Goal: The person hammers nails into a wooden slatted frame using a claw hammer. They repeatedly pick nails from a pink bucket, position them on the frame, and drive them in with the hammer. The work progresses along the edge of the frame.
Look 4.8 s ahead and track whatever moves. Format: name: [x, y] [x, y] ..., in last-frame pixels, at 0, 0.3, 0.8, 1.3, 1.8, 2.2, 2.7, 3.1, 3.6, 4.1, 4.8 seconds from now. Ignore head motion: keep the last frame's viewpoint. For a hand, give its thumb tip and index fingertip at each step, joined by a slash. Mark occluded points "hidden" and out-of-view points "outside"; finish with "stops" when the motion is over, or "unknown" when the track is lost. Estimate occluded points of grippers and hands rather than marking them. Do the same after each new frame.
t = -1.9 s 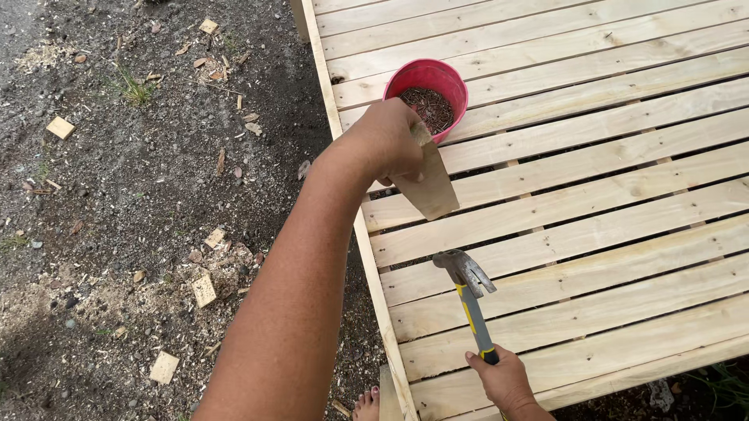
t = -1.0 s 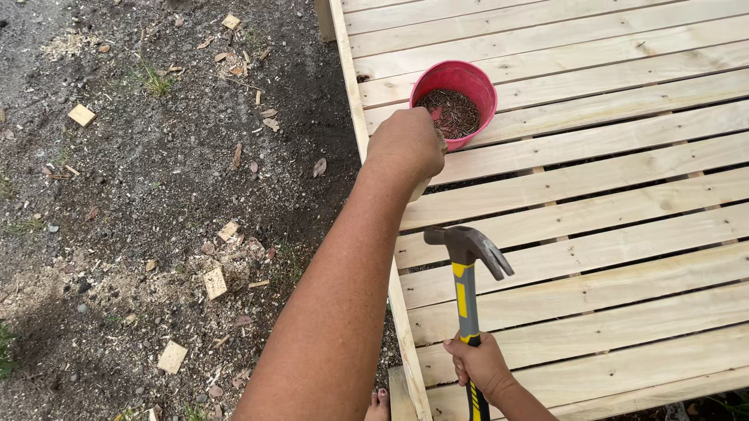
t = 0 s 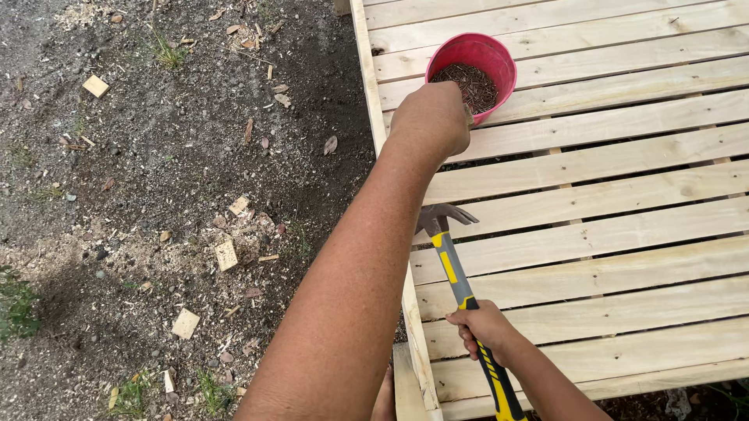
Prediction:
yellow and black claw hammer: [462, 292] [468, 290] [472, 277] [472, 278] [485, 288] [483, 311] [477, 293] [478, 301] [477, 290] [470, 287] [458, 297]
wooden wedge block: [461, 131] [440, 146] [436, 145] [428, 142] [439, 142] [434, 143] [442, 142] [443, 142] [439, 144] [447, 141] [457, 124]
left hand: [455, 125]/[449, 117] [445, 124]/[437, 113] [434, 126]/[430, 111] [432, 116]/[424, 104] [440, 121]/[437, 106] [439, 118]/[433, 103] [444, 125]/[438, 102] [445, 128]/[438, 104] [442, 129]/[433, 108] [447, 129]/[442, 105] [447, 133]/[446, 110]
right hand: [449, 318]/[453, 327] [461, 314]/[472, 320] [464, 301]/[476, 309] [465, 302]/[477, 312] [467, 306]/[478, 314] [466, 329]/[481, 340] [480, 324]/[490, 327] [469, 324]/[485, 306] [467, 304]/[475, 308] [454, 299]/[460, 308] [443, 311]/[450, 315]

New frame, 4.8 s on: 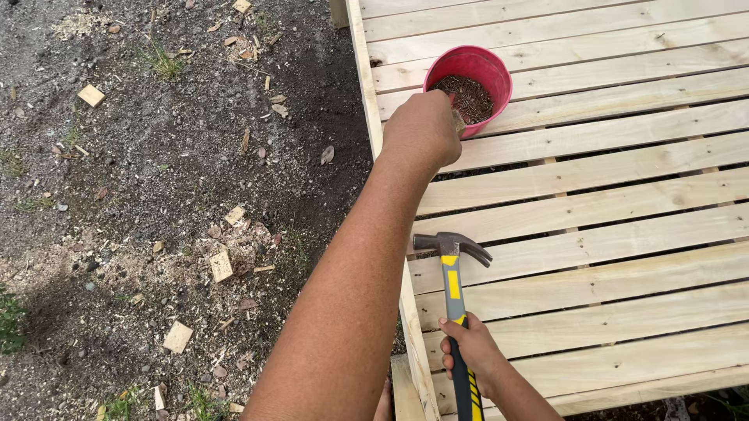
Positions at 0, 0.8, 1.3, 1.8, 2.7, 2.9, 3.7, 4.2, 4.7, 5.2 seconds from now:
yellow and black claw hammer: [455, 308] [466, 307] [459, 297] [467, 211] [446, 221] [443, 216] [436, 203] [443, 206] [443, 202] [470, 209]
wooden wedge block: [454, 136] [464, 132] [460, 129] [414, 145] [409, 143] [410, 143] [407, 134] stops
left hand: [444, 144]/[443, 122] [453, 141]/[450, 122] [451, 138]/[443, 112] [414, 122]/[410, 102] [406, 118]/[398, 98] [407, 113]/[397, 98] [407, 101]/[387, 87] [404, 102]/[388, 85] [404, 105]/[382, 81] [399, 103]/[382, 83]
right hand: [441, 322]/[448, 326] [467, 332]/[478, 314] [461, 328]/[466, 302] [454, 221]/[465, 198] [421, 175]/[440, 174] [420, 170]/[440, 170] [421, 170]/[428, 170] [426, 166]/[442, 156] [430, 165]/[445, 157] [465, 170]/[477, 165]

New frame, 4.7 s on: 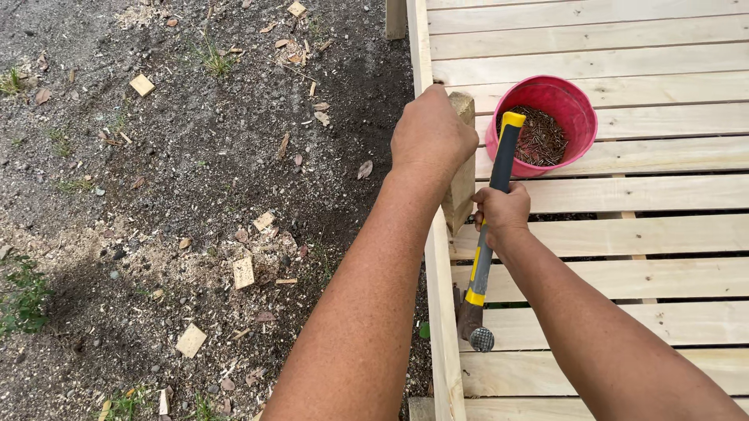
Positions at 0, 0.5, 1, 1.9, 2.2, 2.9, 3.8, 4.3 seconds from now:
yellow and black claw hammer: [486, 237] [515, 249] [467, 243] [484, 235] [511, 250] [553, 328] [481, 336] [486, 305]
wooden wedge block: [462, 166] [461, 169] [439, 160] [425, 185] [449, 182] [467, 175] [471, 172] [477, 171]
left hand: [465, 135]/[443, 106] [461, 132]/[443, 108] [432, 129]/[413, 116] [406, 165]/[381, 161] [436, 156]/[406, 141] [463, 166]/[455, 146] [473, 173]/[464, 153] [479, 171]/[469, 159]
right hand: [477, 196]/[494, 189] [514, 205]/[529, 201] [454, 196]/[461, 189] [469, 186]/[481, 183] [481, 209]/[495, 214] [586, 355]/[567, 334] [487, 389]/[499, 380] [492, 357]/[502, 348]

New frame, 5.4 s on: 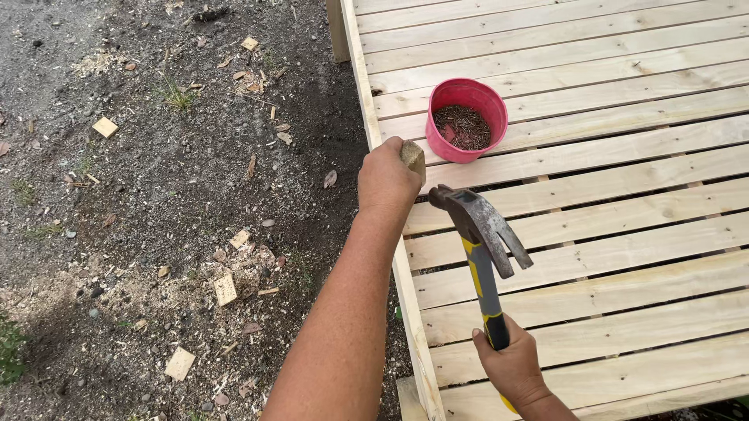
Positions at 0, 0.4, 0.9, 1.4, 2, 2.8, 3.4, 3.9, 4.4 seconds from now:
yellow and black claw hammer: [489, 298] [483, 283] [477, 305] [488, 309] [511, 318] [530, 305] [577, 337] [545, 331] [542, 343]
wooden wedge block: [415, 167] [416, 171] [420, 180] [414, 205] [447, 259] [458, 255] [472, 260] [462, 270] [454, 274]
left hand: [416, 167]/[407, 153] [416, 170]/[406, 157] [417, 181]/[412, 173] [406, 213]/[411, 197] [440, 260]/[436, 237] [451, 256]/[431, 219] [474, 267]/[437, 218] [468, 278]/[431, 219] [457, 281]/[423, 220]
right hand: [473, 332]/[482, 324] [480, 330]/[485, 325] [483, 347]/[487, 331] [502, 367]/[504, 363] [512, 378]/[520, 372] [529, 369]/[540, 362] [576, 406]/[595, 402] [559, 401]/[568, 388] [554, 410]/[557, 390]

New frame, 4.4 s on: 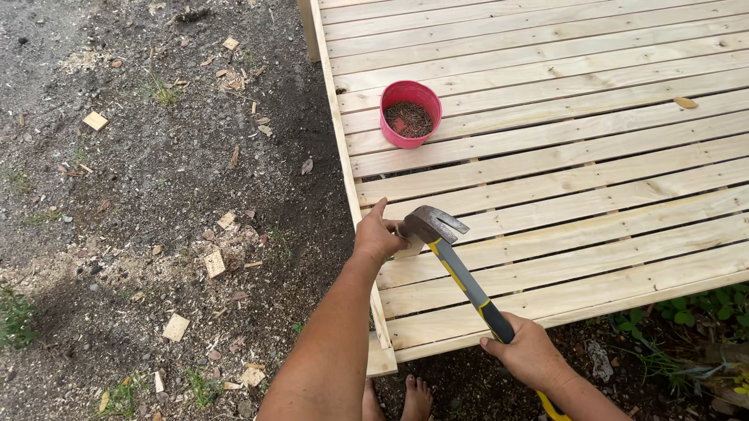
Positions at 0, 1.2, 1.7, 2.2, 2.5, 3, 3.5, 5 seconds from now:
yellow and black claw hammer: [475, 294] [484, 288] [483, 281] [468, 302] [472, 329] [421, 314] [402, 281] [385, 315]
left hand: [410, 247]/[383, 198] [407, 250]/[376, 177] [406, 252]/[376, 177] [403, 252]/[378, 182] [400, 251]/[391, 201] [430, 251]/[438, 211] [441, 255]/[445, 228] [453, 266]/[449, 235]
right hand: [481, 342]/[487, 330] [477, 336]/[488, 336] [474, 329]/[488, 328] [473, 353]/[479, 338] [481, 374]/[486, 359] [425, 359]/[439, 344] [383, 315]/[394, 322] [357, 336]/[364, 346]

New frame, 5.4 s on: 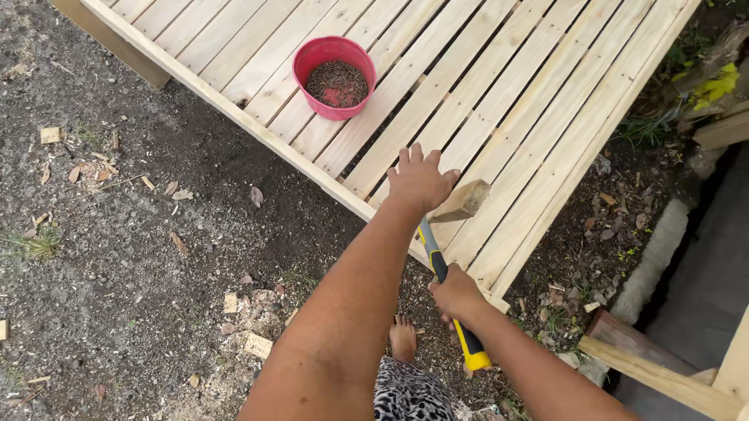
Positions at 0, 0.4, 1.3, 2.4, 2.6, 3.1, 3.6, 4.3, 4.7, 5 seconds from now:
yellow and black claw hammer: [435, 257] [435, 265] [430, 263] [416, 300] [414, 294] [423, 295] [434, 274] [452, 264] [457, 241] [463, 229]
wooden wedge block: [460, 203] [460, 203] [460, 203] [460, 203] [460, 203] [460, 210] [452, 198] [465, 175] [463, 158] [463, 158]
left hand: [457, 172]/[434, 152] [448, 189]/[428, 164] [447, 193]/[440, 175] [456, 194]/[450, 179] [449, 195]/[441, 182] [504, 197]/[497, 174] [440, 204]/[470, 194] [477, 175]/[488, 146] [359, 202]/[357, 201] [366, 187]/[356, 179]
right hand: [429, 282]/[443, 280] [427, 283]/[438, 290] [414, 285]/[426, 292] [396, 321]/[409, 327] [398, 321]/[414, 324] [416, 327]/[428, 329] [441, 304]/[449, 302] [464, 285]/[470, 280] [474, 261]/[479, 255] [474, 249]/[480, 242]

